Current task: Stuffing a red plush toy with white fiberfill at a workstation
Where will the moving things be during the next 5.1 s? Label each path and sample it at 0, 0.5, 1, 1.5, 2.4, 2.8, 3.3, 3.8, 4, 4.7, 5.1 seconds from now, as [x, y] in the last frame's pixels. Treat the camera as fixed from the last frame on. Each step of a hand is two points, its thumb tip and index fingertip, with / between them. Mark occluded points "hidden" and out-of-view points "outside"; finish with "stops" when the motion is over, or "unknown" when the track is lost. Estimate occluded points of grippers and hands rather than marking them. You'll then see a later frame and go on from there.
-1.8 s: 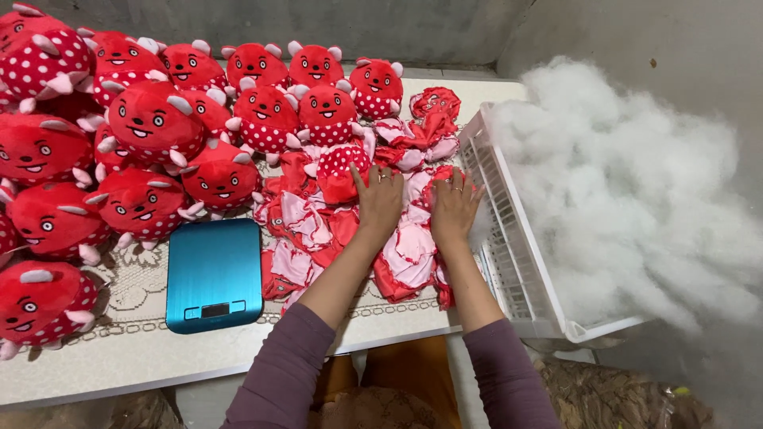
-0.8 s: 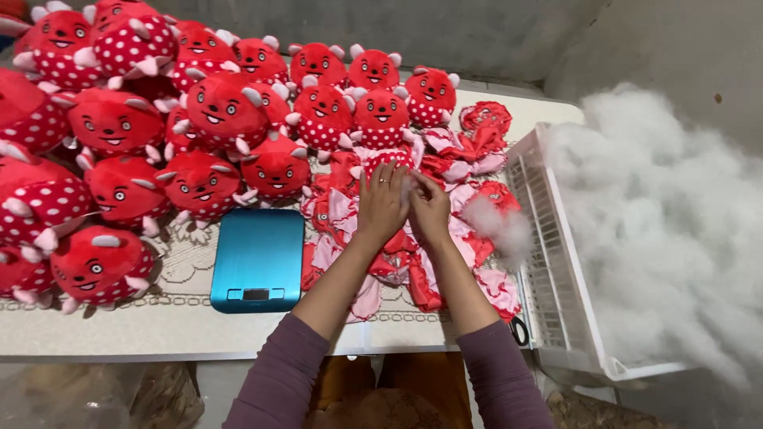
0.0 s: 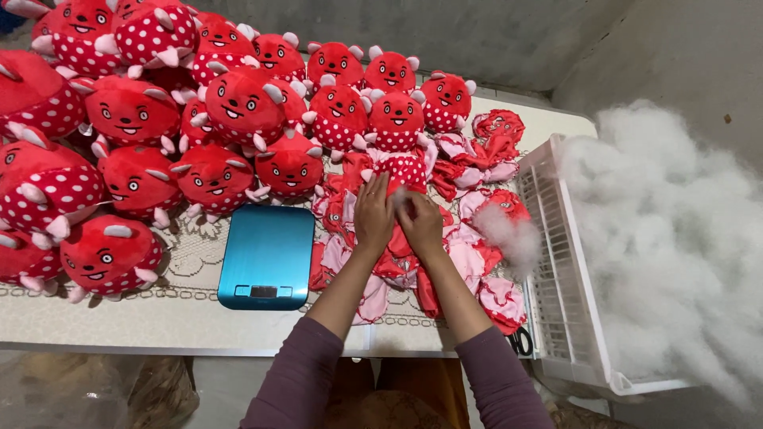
left hand: [391, 198]/[388, 172] [396, 198]/[394, 175] [392, 197]/[389, 172] [391, 196]/[391, 173] [393, 204]/[397, 177] [395, 207]/[396, 181] [391, 213]/[386, 175] [392, 215]/[388, 186] [386, 214]/[386, 177] stops
right hand: [399, 205]/[402, 196] [406, 182]/[405, 180] [397, 208]/[399, 184] [396, 171]/[403, 159] [404, 187]/[393, 146] [400, 186]/[392, 147] [391, 186]/[387, 148] [400, 171]/[384, 153] [396, 182]/[387, 147] [403, 175]/[393, 150] [404, 194]/[399, 158]

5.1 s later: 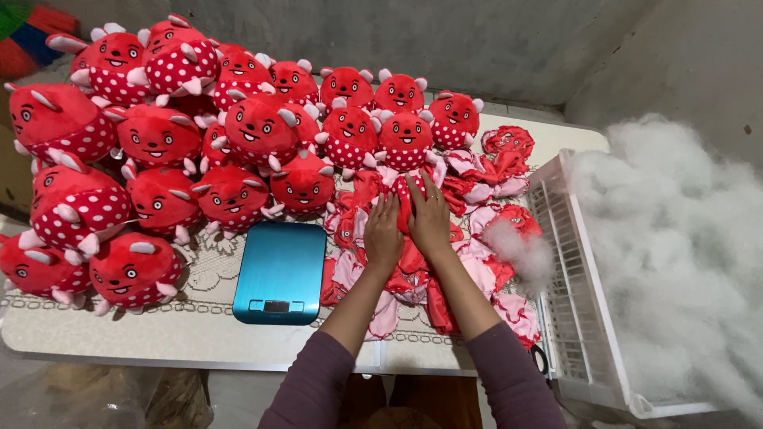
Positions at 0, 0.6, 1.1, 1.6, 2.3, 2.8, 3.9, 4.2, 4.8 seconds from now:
left hand: [395, 231]/[397, 196] [400, 232]/[399, 187] [386, 201]/[391, 179] [404, 214]/[416, 191] [394, 211]/[400, 198] [391, 215]/[394, 208] [388, 209]/[397, 204] [392, 210]/[399, 207] [396, 221]/[402, 206]
right hand: [412, 210]/[406, 175] [416, 202]/[400, 163] [403, 212]/[424, 170] [416, 202]/[412, 204] [411, 210]/[404, 195] [405, 203]/[406, 189] [398, 212]/[405, 204] stops

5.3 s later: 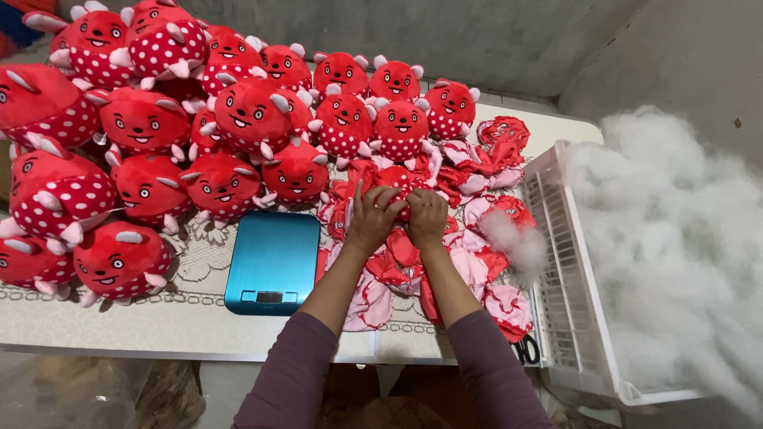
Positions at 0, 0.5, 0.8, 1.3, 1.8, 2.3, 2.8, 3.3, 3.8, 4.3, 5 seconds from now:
left hand: [404, 210]/[403, 200] [392, 215]/[401, 196] [377, 199]/[387, 191] [389, 203]/[400, 191] [395, 203]/[400, 200] [401, 209]/[404, 194] [389, 201]/[393, 193] [386, 198]/[397, 185] [382, 197]/[390, 185] [386, 200]/[393, 194] [376, 201]/[389, 193]

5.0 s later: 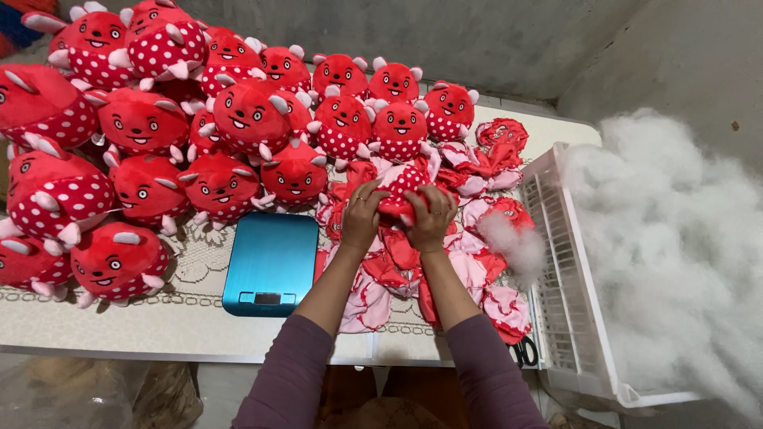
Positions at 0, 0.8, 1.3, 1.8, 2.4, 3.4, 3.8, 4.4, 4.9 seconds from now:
left hand: [375, 202]/[389, 195] [384, 200]/[398, 188] [386, 207]/[398, 188] [378, 202]/[391, 192] [394, 208]/[399, 197] [382, 204]/[393, 193] [385, 204]/[393, 200] [380, 204]/[395, 195] [398, 193]/[404, 180]
right hand: [393, 208]/[406, 189] [401, 200]/[402, 186] [403, 203]/[402, 199] [399, 202]/[399, 190] [403, 202]/[402, 193] [405, 203]/[403, 198] [404, 204]/[399, 193] [398, 209]/[400, 191] [440, 216]/[439, 188]

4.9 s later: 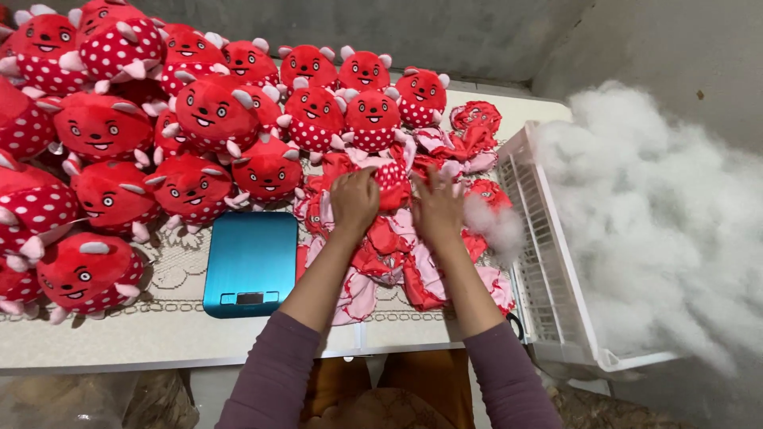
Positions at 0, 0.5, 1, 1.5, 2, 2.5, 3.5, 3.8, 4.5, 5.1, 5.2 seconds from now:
small white fiberfill tuft: hidden hidden hidden hidden [440, 195] [400, 176] [383, 198] [388, 194] [388, 188] [404, 186] [406, 186]
left hand: [371, 184]/[376, 171] [459, 212]/[471, 183] [466, 208]/[478, 188] [457, 203]/[450, 199] [434, 189]/[438, 174] [378, 201]/[373, 170] [373, 173]/[369, 166] [375, 182]/[377, 165] [364, 179]/[366, 164] [379, 208]/[373, 163] [372, 197]/[377, 168]
right hand: [414, 204]/[411, 176] [473, 212]/[473, 193] [480, 211]/[479, 202] [489, 215]/[490, 207] [446, 189]/[442, 167] [396, 179]/[389, 173] [388, 207]/[381, 197] [394, 202]/[388, 195] [376, 203]/[385, 184] [393, 195]/[388, 187] [402, 192]/[400, 186]

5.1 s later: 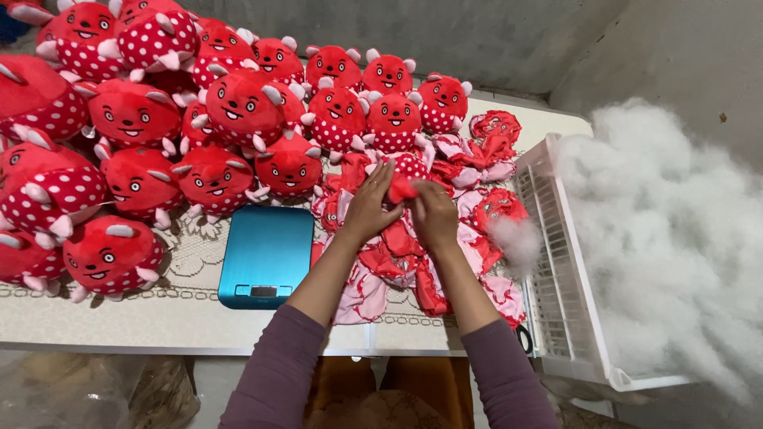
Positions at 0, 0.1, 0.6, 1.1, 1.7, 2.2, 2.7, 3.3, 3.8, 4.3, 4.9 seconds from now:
small white fiberfill tuft: [424, 187] [427, 187] [441, 187] [438, 182] [418, 208] [398, 180] [415, 177] [396, 193] hidden hidden hidden
left hand: [398, 207]/[396, 162] [391, 196]/[399, 167] [401, 203]/[419, 170] [413, 201]/[416, 177] [385, 204]/[401, 180] [389, 196]/[397, 186] [397, 204]/[399, 177] [389, 193]/[391, 167] [389, 194]/[388, 169] [396, 199]/[398, 177] [387, 203]/[398, 173]
right hand: [413, 195]/[409, 186] [423, 192]/[421, 186] [443, 193]/[438, 182] [434, 187]/[432, 167] [413, 204]/[415, 202] [402, 185]/[400, 172] [415, 181]/[412, 179] [396, 194]/[397, 183] [396, 192]/[390, 174] [400, 177]/[409, 154] [406, 185]/[412, 153]

